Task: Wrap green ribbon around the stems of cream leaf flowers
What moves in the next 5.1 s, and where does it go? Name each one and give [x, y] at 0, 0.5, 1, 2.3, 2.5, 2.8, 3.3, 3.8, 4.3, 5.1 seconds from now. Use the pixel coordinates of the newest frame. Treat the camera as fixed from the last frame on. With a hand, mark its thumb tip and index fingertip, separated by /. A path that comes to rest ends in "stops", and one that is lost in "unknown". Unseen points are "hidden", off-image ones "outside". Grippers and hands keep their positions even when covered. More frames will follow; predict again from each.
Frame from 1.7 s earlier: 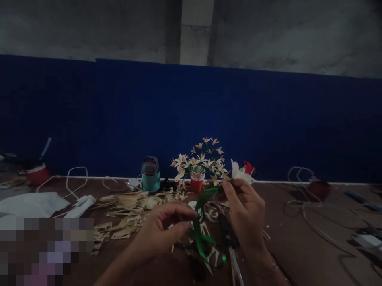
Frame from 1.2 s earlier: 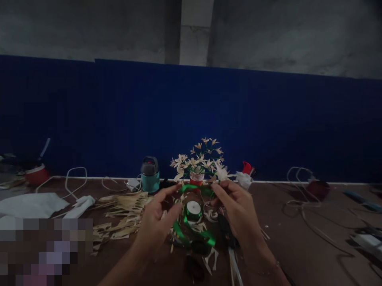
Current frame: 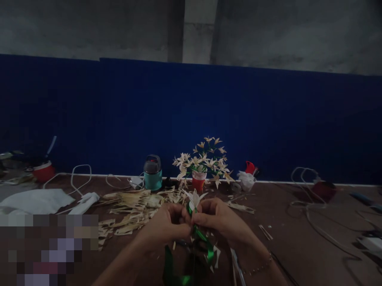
cream leaf flower on thin stem: [195, 199] [191, 207] [197, 206] [199, 199] [200, 197] [200, 200] [198, 200] [198, 197] stops
left hand: [192, 231]/[188, 228] [183, 232]/[189, 238] [189, 231]/[191, 232] [197, 226]/[190, 227] [195, 223]/[188, 223] [193, 230]/[189, 228] [201, 229]/[194, 231] [200, 221]/[190, 229] [197, 220]/[190, 224] [198, 218]/[186, 225]
right hand: [192, 215]/[197, 222] [192, 229]/[198, 235] [197, 226]/[203, 231] [196, 218]/[200, 221] [196, 215]/[196, 219] [197, 218]/[195, 223] [197, 218]/[201, 223] [194, 214]/[203, 219] [194, 212]/[200, 217] [191, 211]/[200, 217]

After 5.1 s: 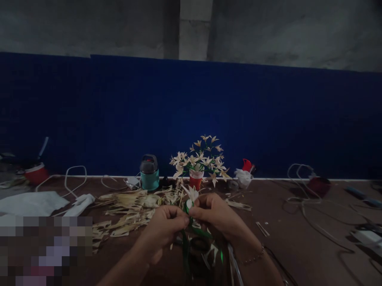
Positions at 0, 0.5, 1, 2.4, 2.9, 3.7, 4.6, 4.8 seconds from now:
left hand: [193, 218]/[182, 225] [192, 218]/[182, 225] [188, 216]/[181, 224] [187, 218]/[185, 224] [188, 220]/[180, 225] [190, 223]/[181, 225] stops
right hand: [187, 211]/[196, 216] [187, 212]/[195, 216] [185, 207]/[194, 213] [183, 208]/[194, 210] [183, 209]/[195, 211] [183, 210]/[194, 216] [187, 211]/[184, 213] [188, 214]/[192, 219]

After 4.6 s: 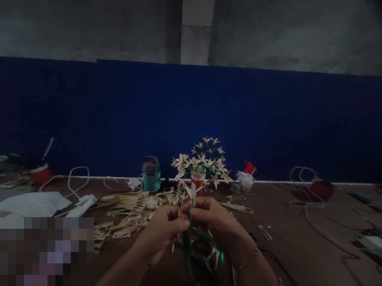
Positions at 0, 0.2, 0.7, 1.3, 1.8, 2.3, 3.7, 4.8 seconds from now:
cream leaf flower on thin stem: [192, 191] [196, 193] [191, 195] [190, 194] [186, 191] [184, 195] [191, 198] [184, 189]
green satin ribbon: [187, 242] [189, 242] [188, 245] [185, 246] [181, 247] [178, 255] [176, 239] [189, 230]
left hand: [190, 223]/[182, 226] [190, 225]/[182, 229] [191, 226]/[183, 227] [191, 225]/[184, 228] [189, 222]/[185, 223] [183, 219]/[180, 234] [174, 218]/[181, 201] [183, 216]/[179, 220]
right hand: [189, 212]/[187, 214] [191, 215]/[194, 220] [188, 217]/[197, 219] [186, 215]/[196, 217] [187, 214]/[187, 218] [192, 215]/[193, 225] [192, 220]/[198, 230] [194, 204]/[195, 211]

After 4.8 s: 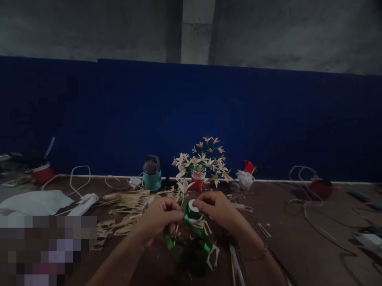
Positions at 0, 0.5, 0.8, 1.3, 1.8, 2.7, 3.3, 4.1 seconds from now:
cream leaf flower on thin stem: [184, 188] [164, 195] [161, 196] [164, 203] [168, 202] stops
green satin ribbon: [190, 228] [180, 235] [172, 242] [169, 244] stops
left hand: [184, 214]/[180, 218] [165, 216]/[160, 221] [163, 218]/[158, 224] [166, 221]/[161, 224] [168, 224]/[164, 227] [167, 223]/[163, 225] [168, 227]/[164, 229] [168, 230]/[163, 229]
right hand: [195, 203]/[195, 209] [182, 210]/[181, 213] [175, 210]/[176, 215] [167, 215]/[173, 218] [167, 212]/[174, 215] [166, 218]/[171, 217] [166, 218]/[176, 220] [165, 218]/[175, 220]

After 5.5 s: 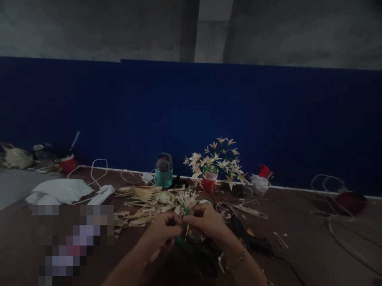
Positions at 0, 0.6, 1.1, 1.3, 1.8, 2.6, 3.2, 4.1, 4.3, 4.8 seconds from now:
cream leaf flower on thin stem: [186, 202] [187, 204] [187, 202] [188, 202] [190, 197] [199, 190] [198, 188] [198, 193] [200, 193] [197, 190]
green satin ribbon: [184, 243] [185, 246] [187, 248] [186, 251] [185, 246] [186, 238] [187, 236] [185, 240] [186, 240] [188, 241]
left hand: [184, 229]/[179, 227] [181, 228]/[177, 233] [183, 229]/[180, 236] [180, 228]/[177, 237] [190, 228]/[182, 233] [194, 214]/[188, 220] [195, 215]/[189, 216] [191, 219]/[191, 223] [194, 220]/[193, 224] [197, 220]/[191, 222]
right hand: [182, 218]/[193, 225] [183, 221]/[190, 226] [184, 218]/[190, 225] [184, 218]/[191, 226] [188, 218]/[195, 223] [193, 206]/[202, 212] [193, 203]/[201, 210] [194, 208]/[203, 216] [195, 208]/[203, 215] [196, 207]/[201, 213]

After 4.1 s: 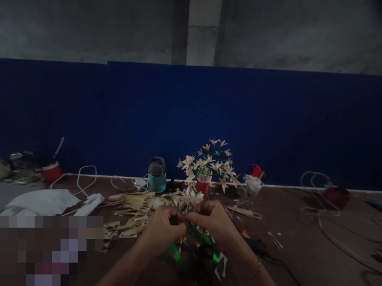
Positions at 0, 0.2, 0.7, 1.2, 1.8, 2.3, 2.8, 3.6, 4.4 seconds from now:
cream leaf flower on thin stem: [191, 198] [193, 198] [189, 196] [197, 201] [199, 214] [207, 217] [204, 214] [199, 203] [196, 197]
green satin ribbon: [177, 251] [178, 251] [180, 252] [186, 258] [185, 270] [203, 267] [185, 263] [183, 261] [191, 260]
left hand: [184, 227]/[184, 231] [187, 228]/[186, 232] [190, 228]/[183, 231] [192, 237]/[188, 241] [194, 266]/[194, 255] [197, 260]/[199, 259] [201, 238]/[196, 244] [197, 236]/[190, 234] [197, 236]/[187, 233]
right hand: [186, 215]/[196, 223] [187, 215]/[197, 221] [188, 214]/[194, 220] [195, 224]/[197, 232] [200, 246]/[194, 246] [210, 255]/[200, 250] [200, 236]/[198, 237] [194, 224]/[204, 228] [195, 221]/[196, 227]

